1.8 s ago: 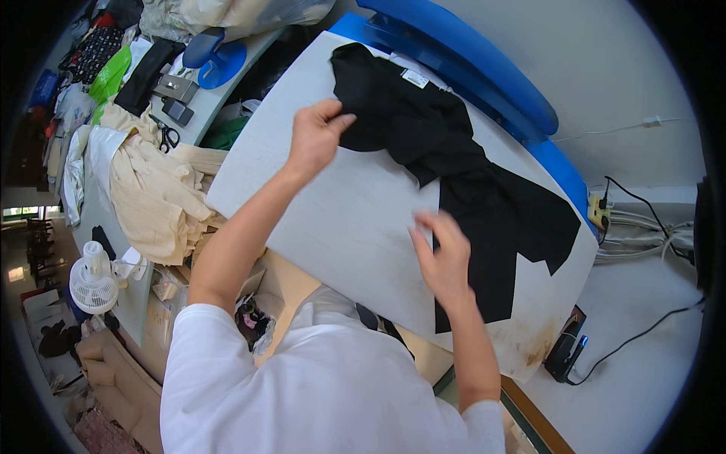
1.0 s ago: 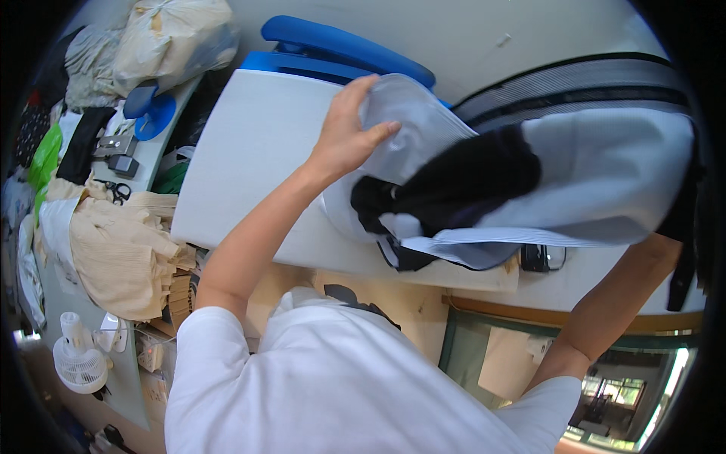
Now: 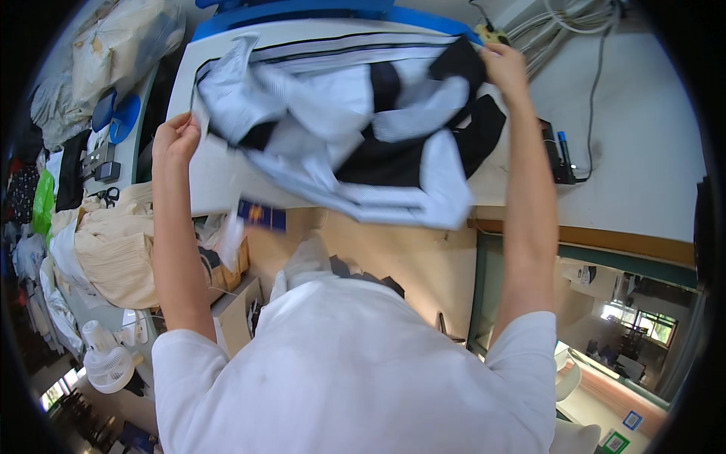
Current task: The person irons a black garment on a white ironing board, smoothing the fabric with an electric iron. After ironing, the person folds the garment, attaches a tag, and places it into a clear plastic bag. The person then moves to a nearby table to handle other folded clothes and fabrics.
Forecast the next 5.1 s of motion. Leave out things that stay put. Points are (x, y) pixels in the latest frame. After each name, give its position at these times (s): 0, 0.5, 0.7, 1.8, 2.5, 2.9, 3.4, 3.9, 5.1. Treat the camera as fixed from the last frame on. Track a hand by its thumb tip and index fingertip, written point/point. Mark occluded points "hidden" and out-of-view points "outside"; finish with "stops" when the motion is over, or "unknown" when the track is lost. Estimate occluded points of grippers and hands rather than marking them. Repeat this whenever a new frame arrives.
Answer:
black trousers: (352, 125) (343, 140) (340, 141) (352, 138) (353, 143) (348, 145) (344, 162) (343, 163) (303, 79)
blue and white hang tags: (252, 221) (228, 141) (228, 141) (228, 141) (228, 141) (228, 141) hidden hidden hidden
left hand: (180, 116)/(189, 109) (317, 150)/(309, 124) (290, 134)/(298, 122) (337, 115)/(335, 114) (343, 121)/(341, 120) (330, 115)/(330, 109) (294, 123)/(284, 129) (293, 139)/(291, 147) (243, 50)/(237, 32)
right hand: (481, 46)/(485, 48) (380, 132)/(391, 130) (374, 128)/(380, 125) (390, 143)/(389, 138) (354, 114)/(356, 110) (381, 146)/(384, 141) (394, 219)/(388, 222) (387, 202)/(379, 203) (297, 37)/(289, 28)

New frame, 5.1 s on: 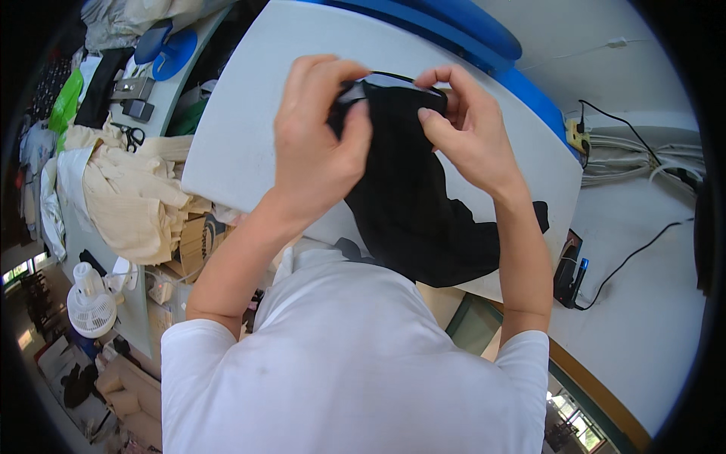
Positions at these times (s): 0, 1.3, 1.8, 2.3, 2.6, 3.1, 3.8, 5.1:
black trousers: (408, 187) (551, 380) outside outside (487, 436) (549, 364) (526, 336) (375, 151)
blue and white hang tags: hidden outside outside hidden hidden hidden hidden (59, 112)
left hand: (354, 99)/(359, 72) (560, 390)/(576, 344) outside (460, 418)/(473, 396) (413, 376)/(417, 353) (392, 360)/(391, 337) (392, 353)/(389, 330) unknown

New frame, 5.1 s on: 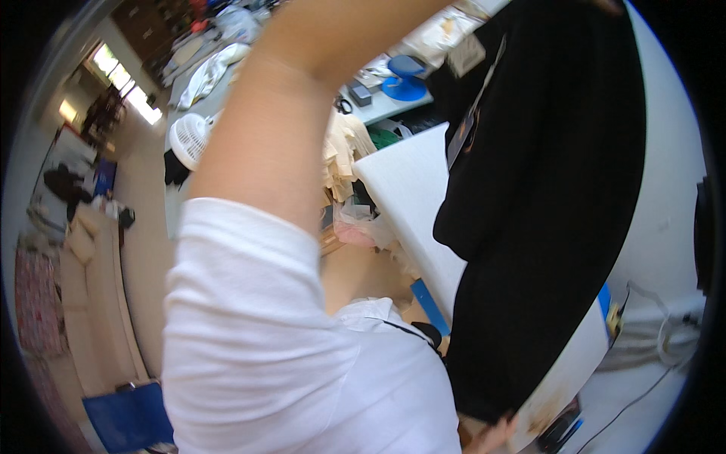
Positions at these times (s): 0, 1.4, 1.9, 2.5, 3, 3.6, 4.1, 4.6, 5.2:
black trousers: (539, 204) (485, 233) (504, 283) (505, 292) (509, 285) (514, 288) (520, 296) (516, 332) (500, 326)
right hand: (505, 413)/(515, 406) (518, 382)/(524, 364) (517, 393)/(529, 381) (538, 377)/(539, 375) (548, 342)/(546, 343) (567, 347)/(570, 348) (553, 348)/(552, 338) (559, 412)/(558, 399) (535, 415)/(543, 422)

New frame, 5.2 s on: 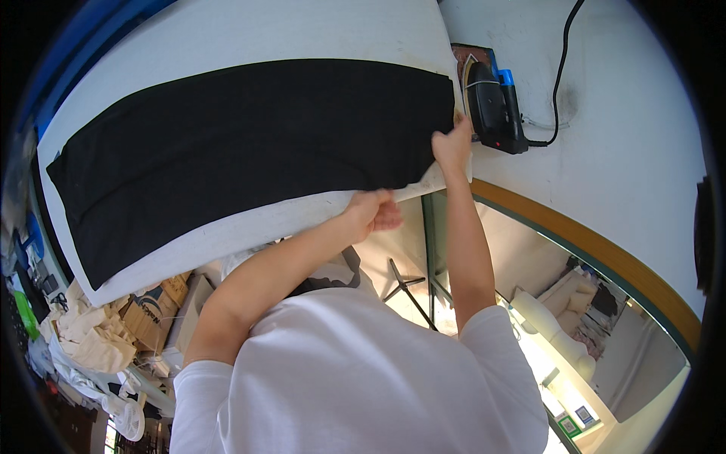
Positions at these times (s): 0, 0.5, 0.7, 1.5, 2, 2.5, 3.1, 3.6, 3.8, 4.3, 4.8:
black trousers: (261, 138) (240, 139) (225, 149) (210, 153) (216, 160) (223, 138) (180, 147) (148, 162) (146, 165) (142, 177) (142, 177)
left hand: (389, 197)/(396, 206) (190, 192)/(191, 190) (121, 164)/(123, 162) (124, 92)/(121, 96) (95, 119)/(90, 126) (163, 166)/(143, 148) (91, 201)/(85, 192) (83, 201)/(94, 200) (81, 210)/(82, 209) (98, 230)/(85, 214) (96, 222)/(86, 206)
right hand: (438, 127)/(463, 117) (450, 146)/(457, 142) (438, 119)/(451, 108) (267, 66)/(273, 63) (425, 99)/(443, 91) (484, 119)/(470, 111) (163, 128)/(163, 78) (145, 218)/(152, 199) (167, 214)/(172, 201) (119, 234)/(122, 230) (327, 216)/(336, 205)

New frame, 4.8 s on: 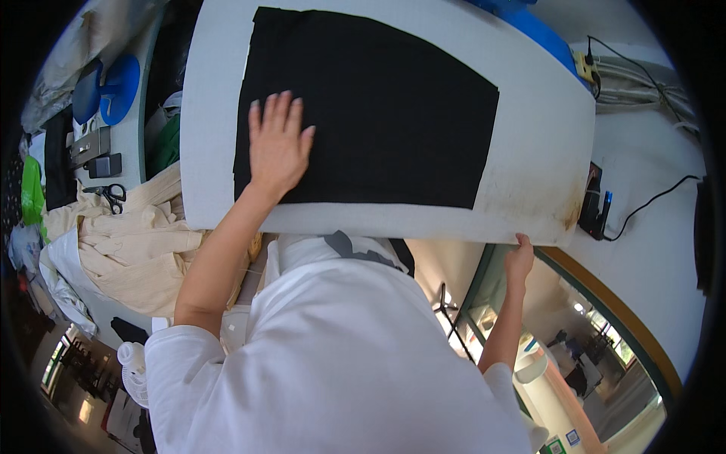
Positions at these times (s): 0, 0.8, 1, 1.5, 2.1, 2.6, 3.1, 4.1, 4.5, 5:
black trousers: (369, 113) (293, 100) (283, 109) (269, 131) (76, 252) (76, 252) (76, 252) (275, 239) (273, 286) (328, 282)
clear printed plastic bag: (62, 261) (62, 261) (62, 261) (62, 261) (69, 281) (101, 192) (283, 76) (250, 89) stops
left hand: (307, 127)/(297, 99) (245, 135)/(254, 124) (252, 135)/(251, 132) (257, 146)/(244, 150) (76, 251)/(69, 251) (159, 204)/(143, 181) (250, 179)/(256, 153) (369, 208)/(374, 209) (420, 202)/(406, 190) (360, 189)/(357, 183)
right hand: (511, 238)/(516, 233) (274, 123)/(300, 77) (280, 144)/(287, 114) (362, 121)/(357, 111) (293, 145)/(290, 142) (155, 114)/(161, 121) (348, 148)/(347, 141) (444, 168)/(445, 154) (430, 175)/(424, 151) (435, 161)/(434, 149)

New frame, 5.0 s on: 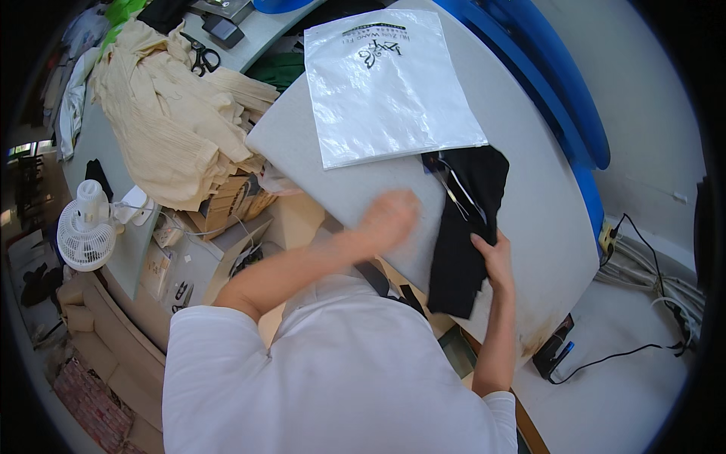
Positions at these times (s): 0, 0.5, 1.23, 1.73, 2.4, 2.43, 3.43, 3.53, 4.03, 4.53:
black trousers: (465, 227) (470, 281) (446, 293) (442, 302) (477, 286) (477, 286) (480, 284) (480, 283) (483, 278) (486, 272)
clear printed plastic bag: (388, 89) (378, 80) (372, 83) (399, 133) stops
blue and white hang tags: hidden (432, 227) (432, 240) (428, 242) (414, 235) (412, 234) (406, 242) (404, 243) (404, 253) (396, 265)
left hand: (411, 219)/(411, 213) (364, 153)/(365, 154) (366, 160)/(367, 159) (427, 237)/(438, 217) (414, 208)/(417, 217) (413, 208)/(417, 216) (399, 227)/(403, 223) (397, 227)/(399, 226) (396, 237)/(396, 243) (397, 256)/(395, 262)
right hand: (474, 236)/(477, 228) (501, 295)/(498, 277) (501, 302)/(496, 275) (498, 309)/(493, 275) (508, 300)/(506, 268) (508, 300)/(506, 267) (491, 316)/(492, 293) (491, 317)/(491, 293) (493, 319)/(492, 294) (500, 328)/(499, 295)

